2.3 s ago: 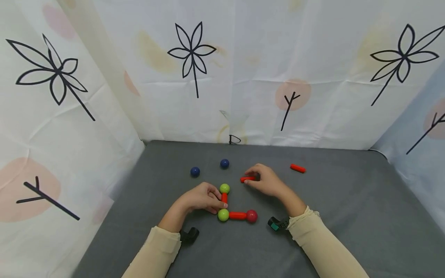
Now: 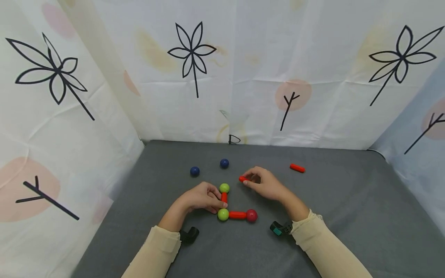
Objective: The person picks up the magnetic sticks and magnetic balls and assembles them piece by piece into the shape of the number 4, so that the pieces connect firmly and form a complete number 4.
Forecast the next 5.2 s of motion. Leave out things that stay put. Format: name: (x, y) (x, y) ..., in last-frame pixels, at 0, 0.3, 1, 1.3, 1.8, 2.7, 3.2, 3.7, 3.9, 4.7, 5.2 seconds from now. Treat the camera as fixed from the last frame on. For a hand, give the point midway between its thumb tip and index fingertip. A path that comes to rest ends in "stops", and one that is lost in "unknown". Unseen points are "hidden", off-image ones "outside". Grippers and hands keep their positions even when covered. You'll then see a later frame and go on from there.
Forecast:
red magnetic stick: (245, 180) (245, 182) (252, 194) (252, 197) (253, 200) stops
right hand: (242, 182) (243, 179) (249, 192) (250, 194) (251, 198) (250, 198) (250, 198) (251, 195) (250, 189) (232, 164) (225, 160)

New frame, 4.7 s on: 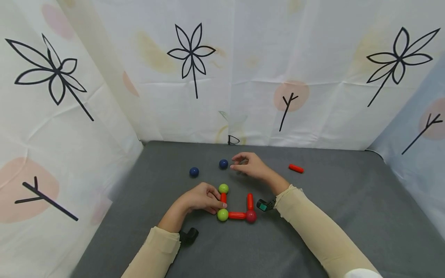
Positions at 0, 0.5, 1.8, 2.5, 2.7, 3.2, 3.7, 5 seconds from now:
blue magnetic ball: (223, 164) (223, 164) (231, 169) (246, 181) (249, 184) (251, 186) stops
right hand: (231, 164) (224, 160) (231, 169) (247, 181) (249, 184) stops

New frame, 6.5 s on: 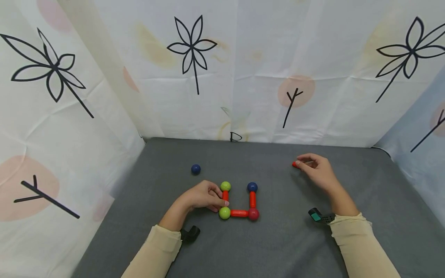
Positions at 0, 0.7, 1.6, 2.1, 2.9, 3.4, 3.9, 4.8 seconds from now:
red magnetic stick: (299, 165) (300, 166) (299, 166) (299, 167) (300, 167) (293, 168) (284, 176) (271, 213)
right hand: (297, 161) (304, 163) (302, 165) (301, 166) (300, 168) (294, 168) (285, 177) (272, 212)

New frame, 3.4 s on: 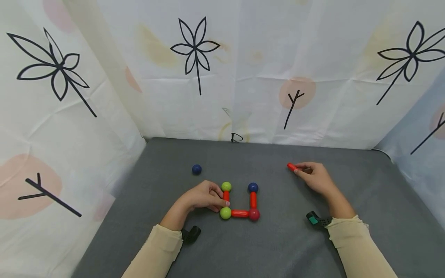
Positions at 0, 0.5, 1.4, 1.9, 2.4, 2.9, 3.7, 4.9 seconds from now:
red magnetic stick: (294, 169) (285, 176) (272, 213) (270, 220) (269, 220) (269, 222) (266, 227) (266, 228)
right hand: (294, 169) (286, 178) (273, 212) (271, 219) (269, 219) (267, 220) (264, 224) (259, 220)

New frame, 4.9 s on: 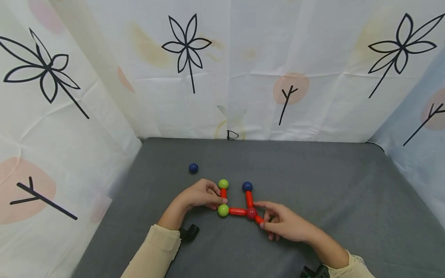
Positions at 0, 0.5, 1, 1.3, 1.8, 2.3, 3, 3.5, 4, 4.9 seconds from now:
red magnetic stick: (262, 224) (262, 230) (260, 231) (257, 232) (254, 234) stops
right hand: (255, 216) (251, 216) (249, 213) (249, 211) (249, 211) (250, 209) (247, 216) stops

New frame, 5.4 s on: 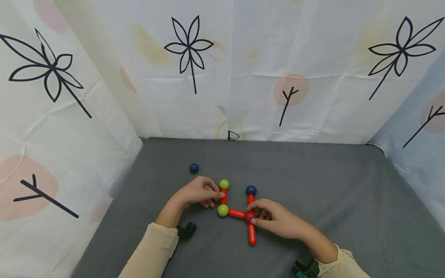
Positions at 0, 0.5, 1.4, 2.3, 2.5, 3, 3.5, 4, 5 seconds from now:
blue magnetic ball: (194, 168) (194, 168) (193, 169) (193, 174) (195, 173) (203, 175) (216, 181) (228, 192) (239, 238)
left hand: (220, 195) (194, 168) (196, 169) (194, 174) (196, 173) (204, 175) (217, 182) (230, 194) (240, 244)

